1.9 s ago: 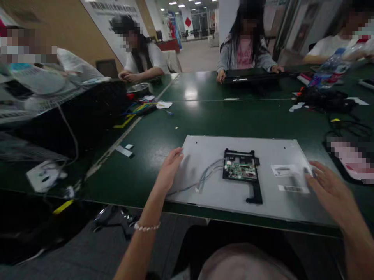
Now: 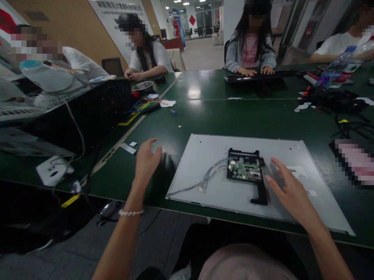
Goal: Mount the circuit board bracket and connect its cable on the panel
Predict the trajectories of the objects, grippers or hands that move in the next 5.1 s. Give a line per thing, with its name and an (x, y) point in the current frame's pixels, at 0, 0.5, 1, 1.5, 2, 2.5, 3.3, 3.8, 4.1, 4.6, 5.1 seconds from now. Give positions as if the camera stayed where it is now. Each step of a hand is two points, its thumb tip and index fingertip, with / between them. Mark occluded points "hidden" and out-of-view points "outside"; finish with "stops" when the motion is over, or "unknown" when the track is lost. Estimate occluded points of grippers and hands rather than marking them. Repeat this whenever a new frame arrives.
short white tape piece: (133, 144) (158, 137) (183, 130) (245, 148) (244, 149) (244, 148) (239, 148) stops
long white tape strip: (129, 149) (129, 149) (129, 149) (129, 149) (129, 149) (129, 149) (129, 149) (152, 155) (168, 159) (202, 168) (212, 170)
right hand: (269, 178)/(272, 160) (270, 179)/(271, 163) (272, 180)/(272, 162) (269, 188)/(267, 166) (268, 186)/(266, 166) (267, 186)/(266, 167) (269, 184)/(268, 165) stops

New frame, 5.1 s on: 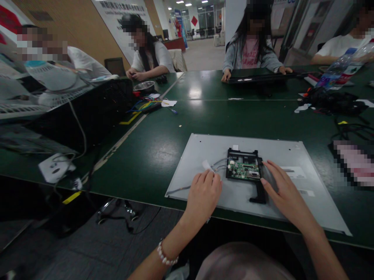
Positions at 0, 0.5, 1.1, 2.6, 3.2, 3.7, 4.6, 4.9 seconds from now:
gray metal display panel: (251, 177) (251, 177) (251, 177) (251, 174) (244, 172) (222, 169) (195, 163) (190, 163)
long white tape strip: (207, 166) (213, 168) (211, 167) (160, 159) stops
left hand: (218, 183)/(218, 181) (213, 174)/(213, 168) (209, 173)/(210, 165) (192, 166)/(188, 159) (188, 169)/(184, 161) (252, 195)/(256, 186) (230, 184)/(233, 173) (224, 183)/(227, 173)
right hand: (263, 181)/(263, 163) (253, 185)/(246, 167) (217, 195)/(211, 180) (329, 178)/(324, 167) (317, 175)/(314, 162) (276, 177)/(279, 160) (239, 181)/(231, 169) (232, 181)/(225, 169)

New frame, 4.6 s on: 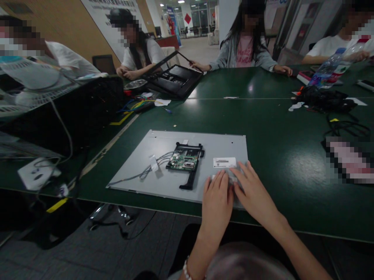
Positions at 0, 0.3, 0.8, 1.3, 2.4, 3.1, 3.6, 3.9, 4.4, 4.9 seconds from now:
black circuit board bracket with cable: (185, 159) (185, 159) (175, 160) (172, 157) (165, 159) (169, 158) stops
short white tape piece: (185, 142) (185, 142) (185, 142) (185, 142) (185, 142) (185, 142) (185, 142) (160, 139) (134, 132) (143, 135)
long white tape strip: (154, 164) (154, 164) (154, 164) (154, 164) hidden (110, 154) (113, 149) (115, 147) stops
left hand: (228, 188)/(231, 176) (221, 187)/(224, 175) (184, 179)/(176, 175) (177, 171)/(171, 175) (164, 175)/(159, 176) (105, 158)/(103, 158) (122, 139)/(117, 139) (168, 139)/(168, 138) (136, 130)/(133, 131) (148, 137)/(145, 133)
right hand: (238, 184)/(229, 171) (230, 185)/(222, 171) (224, 185)/(219, 171) (224, 184)/(220, 171) (222, 185)/(218, 171) stops

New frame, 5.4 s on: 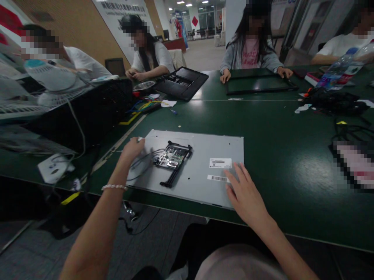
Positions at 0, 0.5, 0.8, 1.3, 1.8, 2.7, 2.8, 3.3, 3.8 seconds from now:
gray metal display panel: (189, 165) (190, 166) (194, 166) (205, 169) (223, 174) (248, 179) (249, 180) stops
black circuit board bracket with cable: (173, 157) (173, 157) (173, 157) (173, 157) (173, 157) (173, 157) (173, 157) (173, 157) (235, 171)
left hand: (145, 140)/(141, 142) (140, 141)/(141, 141) (140, 138)/(141, 140) (144, 140)/(147, 140) (155, 144)/(160, 142) (183, 155)/(184, 149) (184, 156)/(185, 149) (209, 184)/(223, 153) (216, 188)/(230, 155)
right hand: (229, 187)/(224, 171) (254, 172)/(254, 155) (261, 171)/(261, 154) (278, 174)/(275, 156) (300, 178)/(300, 162) (324, 185)/(325, 172) (320, 184)/(323, 171) (253, 191)/(256, 164) (244, 188)/(245, 158)

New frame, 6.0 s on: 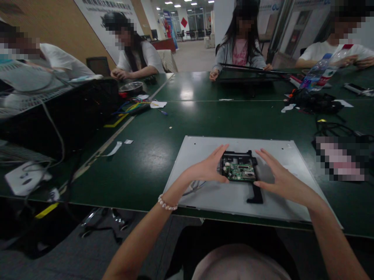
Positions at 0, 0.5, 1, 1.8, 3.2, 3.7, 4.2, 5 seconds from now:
short white tape piece: (128, 142) (128, 142) (128, 142) (128, 142) (128, 142) (150, 134) (170, 127) (237, 145)
left hand: (228, 184)/(230, 145) (227, 176)/(229, 142) (229, 175)/(229, 140) (234, 174)/(233, 139) (204, 147)/(204, 132) unknown
right hand: (257, 181)/(256, 152) (249, 173)/(247, 146) (251, 172)/(252, 145) (259, 174)/(258, 155) (252, 179)/(248, 166) (254, 175)/(250, 162) (260, 175)/(254, 162) (267, 172)/(260, 160)

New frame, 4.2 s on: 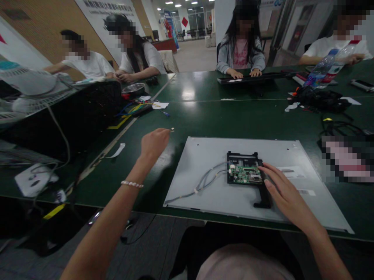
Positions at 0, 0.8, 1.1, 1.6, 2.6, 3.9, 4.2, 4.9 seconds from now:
short white tape piece: (171, 131) (243, 147) (243, 148) (243, 148) (229, 157) stops
long white tape strip: (118, 151) (118, 151) (118, 151) (118, 151) hidden (95, 160) (94, 164) (199, 194)
left hand: (176, 136)/(176, 134) (241, 153)/(238, 155) (240, 154)/(240, 155) (240, 155)/(240, 157) (115, 147)/(118, 140) (103, 156)/(106, 157) (106, 154)/(106, 155) (194, 182)/(195, 183)
right hand: (265, 183)/(259, 169) (273, 179)/(265, 167) (272, 181)/(265, 167) (272, 184)/(264, 169) (257, 188)/(253, 171) (262, 197)/(257, 177) (262, 198)/(257, 178) (241, 207)/(235, 184)

